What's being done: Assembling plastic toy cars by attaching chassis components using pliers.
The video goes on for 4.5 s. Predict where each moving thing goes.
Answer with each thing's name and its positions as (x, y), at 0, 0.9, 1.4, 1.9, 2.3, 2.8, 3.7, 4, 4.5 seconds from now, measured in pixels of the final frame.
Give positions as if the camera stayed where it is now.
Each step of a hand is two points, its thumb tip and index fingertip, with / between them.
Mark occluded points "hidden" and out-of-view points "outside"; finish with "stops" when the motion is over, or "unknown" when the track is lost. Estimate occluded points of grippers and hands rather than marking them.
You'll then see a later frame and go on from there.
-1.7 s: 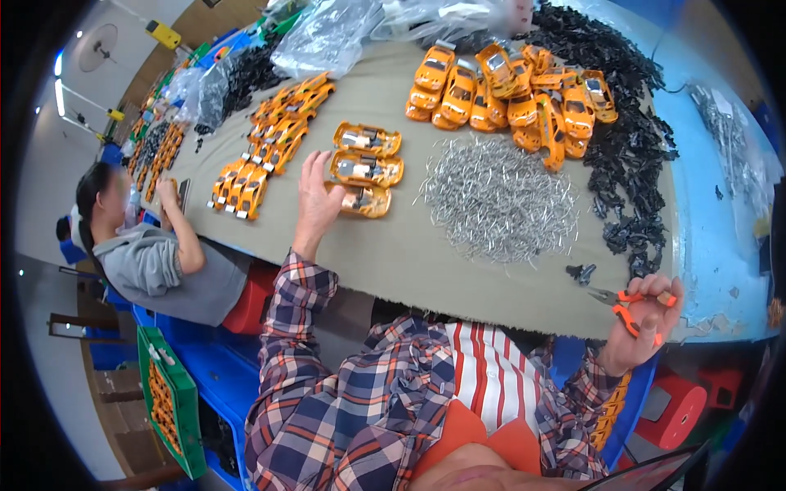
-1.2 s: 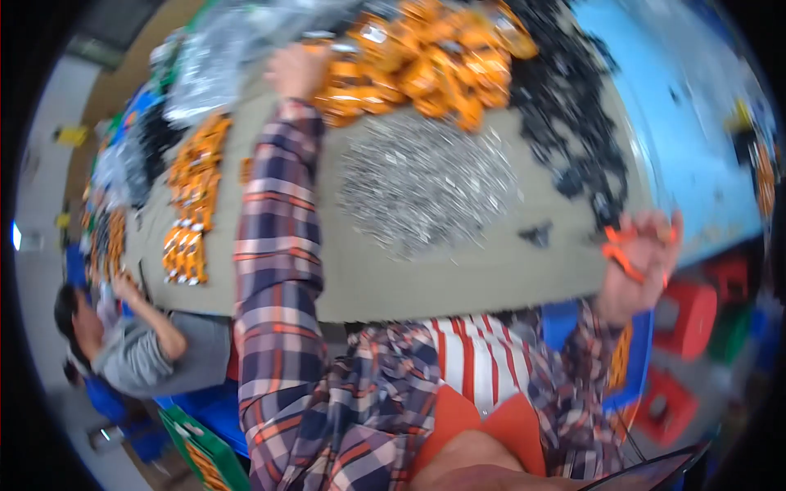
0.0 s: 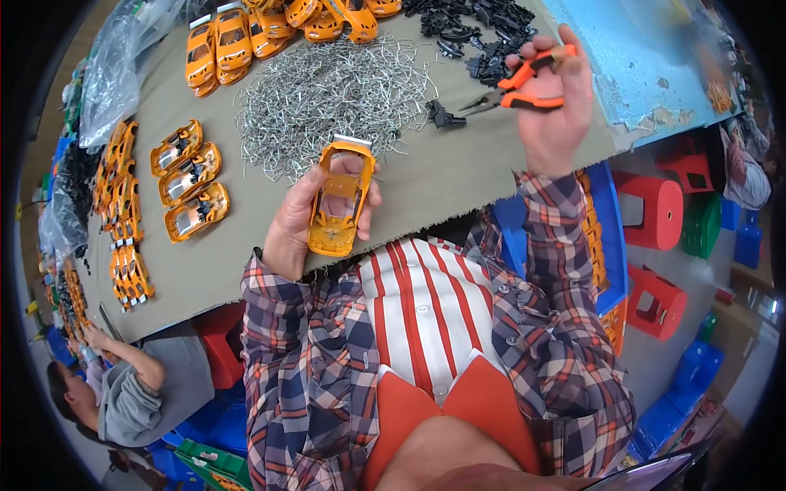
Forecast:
orange-handled pliers: (510, 93) (488, 68) outside outside (429, 8) (489, 72) (444, 114) (470, 113) (400, 148)
orange toy car shell: (340, 196) (358, 199) (380, 181) (380, 185) (347, 186) (346, 190) (344, 185) (362, 174) (366, 174)
small black plastic part: (443, 117) (443, 117) (443, 117) (443, 117) (443, 117) (443, 117) (408, 150) (428, 133) (357, 173)
left hand: (308, 162)/(368, 166) (341, 172)/(384, 166) (352, 151)/(385, 146) (349, 159)/(382, 146) (318, 156)/(362, 145) (322, 162)/(365, 148) (303, 150)/(361, 143) (300, 130)/(369, 127) (310, 128)/(375, 126)
right hand: (586, 66)/(560, 29) (545, 2)/outside unknown

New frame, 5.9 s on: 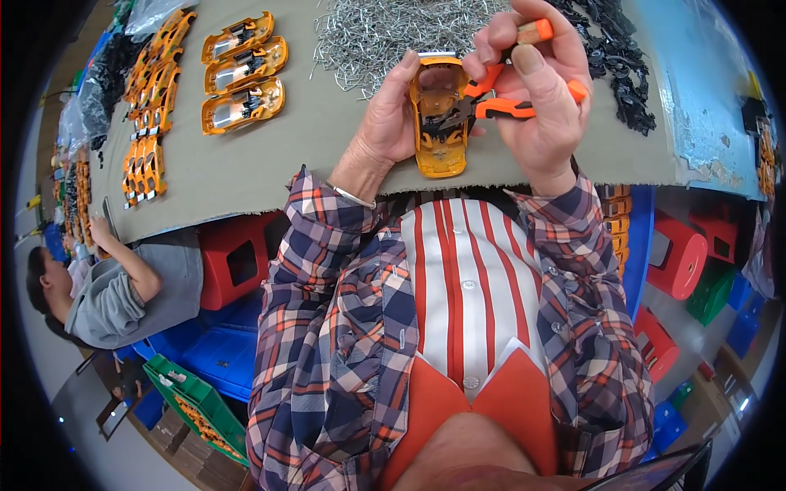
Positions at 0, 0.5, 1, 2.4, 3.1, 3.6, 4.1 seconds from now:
orange-handled pliers: (479, 102) (467, 154) (605, 109) (647, 63) (613, 61) (608, 68) (578, 70)
orange toy car shell: (440, 117) (448, 114) (349, 40) (243, 12) stops
orange toy car shell: outside outside outside outside (411, 82) (429, 106) (437, 109)
small black plastic part: (438, 126) (437, 128) (352, 48) hidden (248, 9) stops
small black plastic part: hidden hidden hidden (600, 58) (569, 73) (562, 77) (488, 81)
left hand: (400, 49)/(464, 59) (418, 49)/(470, 74) (274, 4)/outside outside (365, 33)/(432, 50) (384, 48)/(451, 70) (405, 44)/(467, 68)
right hand: (564, 95)/(572, 24) (518, 193)/(556, 120) (617, 100)/(645, 56) (698, 63)/(697, 51) (664, 38)/(653, 18) (658, 46)/(656, 37) (665, 60)/(661, 21)

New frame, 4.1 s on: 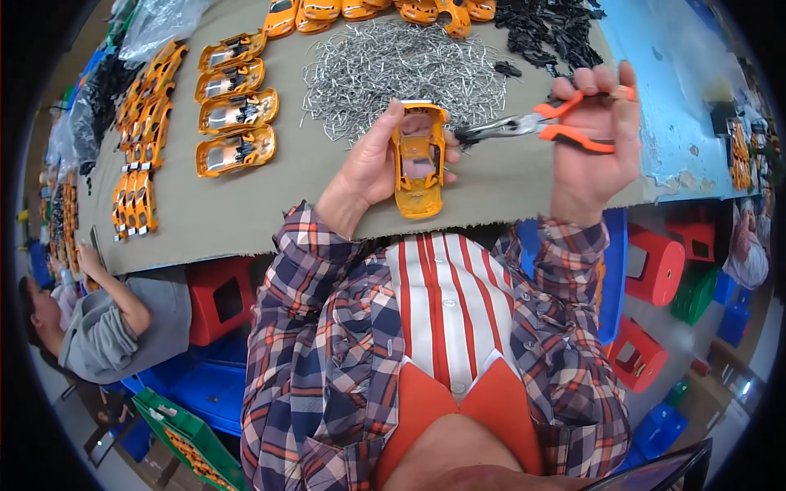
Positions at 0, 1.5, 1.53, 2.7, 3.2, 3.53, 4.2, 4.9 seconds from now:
orange-handled pliers: (547, 120) (455, 149) (456, 153) (578, 158) (595, 142) (606, 81) (599, 66) (562, 121)
orange toy car shell: (419, 160) (423, 176) (424, 177) (212, 21) (230, 19) stops
orange toy car shell: (281, 16) (281, 16) (281, 16) (281, 16) (271, 19) (263, 4) (368, 112) (420, 163)
small black plastic part: (465, 136) (419, 178) (420, 179) (233, 30) (234, 28) (235, 27) stops
small black plastic part: hidden hidden hidden hidden hidden hidden (548, 59) (482, 137)
left hand: (390, 97)/(445, 117) (392, 109)/(442, 114) (391, 108)/(441, 112) (179, 21)/(185, 23) (280, 1)/(258, 15) outside/(249, 1) (329, 68)/(383, 79) (391, 107)/(439, 122)
right hand: (628, 104)/(627, 65) (486, 98)/(481, 45) (484, 106)/(481, 53) (617, 157)/(633, 121) (644, 139)/(644, 103) (656, 82)/(658, 59) (640, 57)/(648, 54) (638, 108)/(640, 69)

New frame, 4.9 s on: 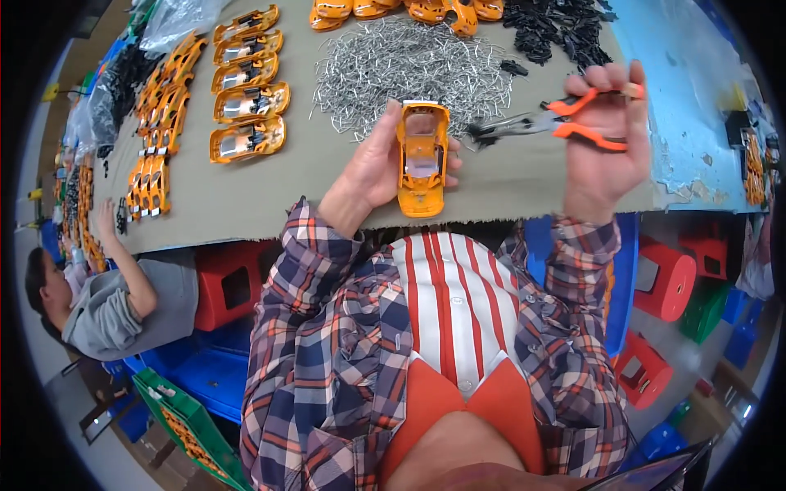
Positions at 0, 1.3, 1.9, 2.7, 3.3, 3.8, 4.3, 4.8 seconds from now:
orange-handled pliers: (561, 119) (448, 160) (449, 197) (585, 175) (599, 179) (631, 118) (609, 119) (571, 81)
orange toy car shell: (421, 160) (421, 169) (426, 165) (240, 18) stops
orange toy car shell: (330, 5) (330, 5) (330, 5) (330, 5) (330, 5) outside (387, 110) (417, 164)
small black plastic part: (481, 134) (416, 184) (406, 186) (250, 18) hidden hidden hidden hidden
left hand: (395, 104)/(443, 121) (397, 112)/(444, 124) (406, 109)/(440, 120) (198, 21)/(207, 20) outside outside (354, 59)/(414, 74) (400, 114)/(450, 133)
right hand: (638, 104)/(640, 65) (477, 95)/(470, 43) (474, 218)/(513, 158) (601, 171)/(630, 137) (623, 179)/(647, 144) (674, 122)/(681, 95) (655, 109)/(648, 72) (584, 50)/(527, 11)

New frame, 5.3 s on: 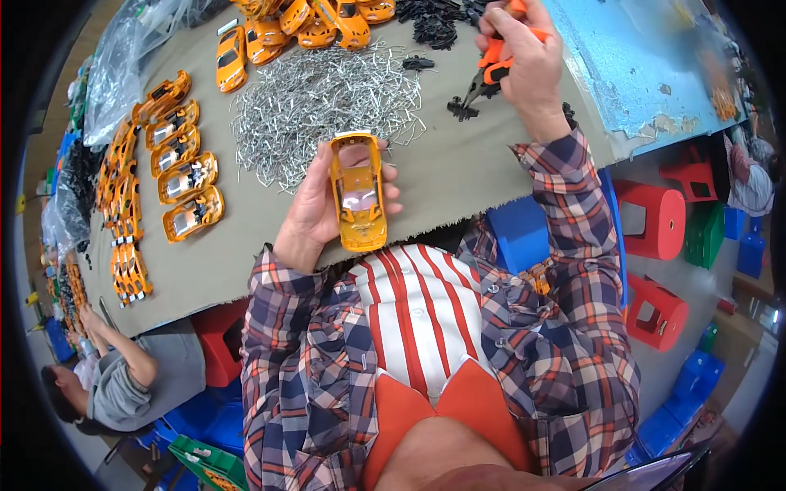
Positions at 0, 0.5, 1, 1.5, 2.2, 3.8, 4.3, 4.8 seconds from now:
orange-handled pliers: (489, 68) (404, 161) (365, 184) (367, 181) (380, 214) (522, 141) (541, 122) (561, 78)
orange toy car shell: (359, 193) (370, 186) (369, 188) (364, 192) (367, 195) (162, 125) (171, 118) (171, 118)
small black plastic part: (463, 109) (367, 180) (361, 196) (364, 202) (366, 204) (181, 119) hidden hidden
left hand: (320, 139)/(382, 145) (324, 131)/(388, 141) (325, 135)/(386, 137) (325, 138)/(382, 136) (332, 141)/(383, 141) (132, 120)/(133, 123) (231, 45)/(219, 63) (220, 55)/(219, 71)
right hand: (495, 7)/outside (489, 124)/(480, 62) (397, 146)/(381, 82) (350, 122)/(349, 66) (426, 180)/(430, 132) (564, 125)/(574, 83) (585, 99)/(586, 57) (613, 72)/(622, 54)

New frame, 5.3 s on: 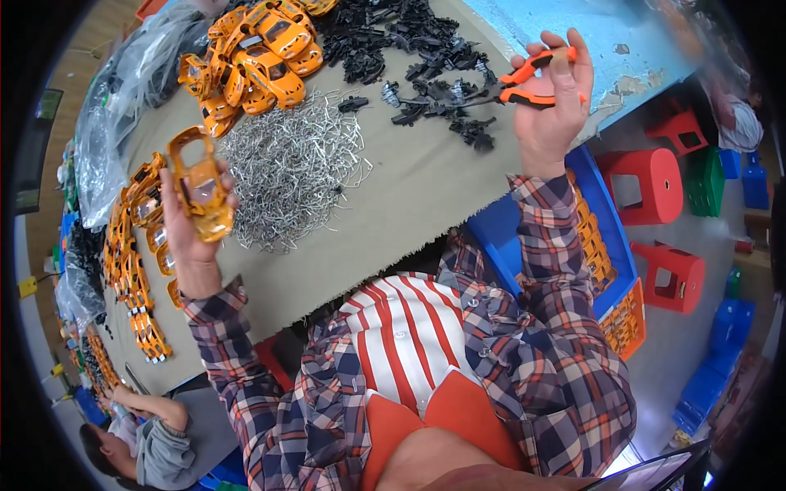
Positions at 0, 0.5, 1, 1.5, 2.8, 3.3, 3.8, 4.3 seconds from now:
orange-handled pliers: (510, 88) (512, 113) (493, 73) (489, 80) (310, 239) (293, 266) (287, 262) (305, 313)
orange toy car shell: (200, 184) (332, 256) (337, 263) (331, 244) (330, 239) (329, 240) (329, 243) (324, 236)
small black plastic part: hidden hidden hidden hidden (286, 273) (283, 294) (287, 295) (278, 314)
left hand: (166, 171)/(208, 154) (291, 234)/(350, 233) (305, 244)/(352, 241) (294, 223)/(342, 212) (265, 215)/(322, 203) (266, 222)/(317, 201) stops
right hand: (564, 58)/(575, 34) (568, 79)/(568, 55) (531, 21)/outside (531, 35)/outside (343, 197)/(312, 146) (289, 225)/(268, 172) (277, 221)/(247, 173) (335, 313)/(321, 285)

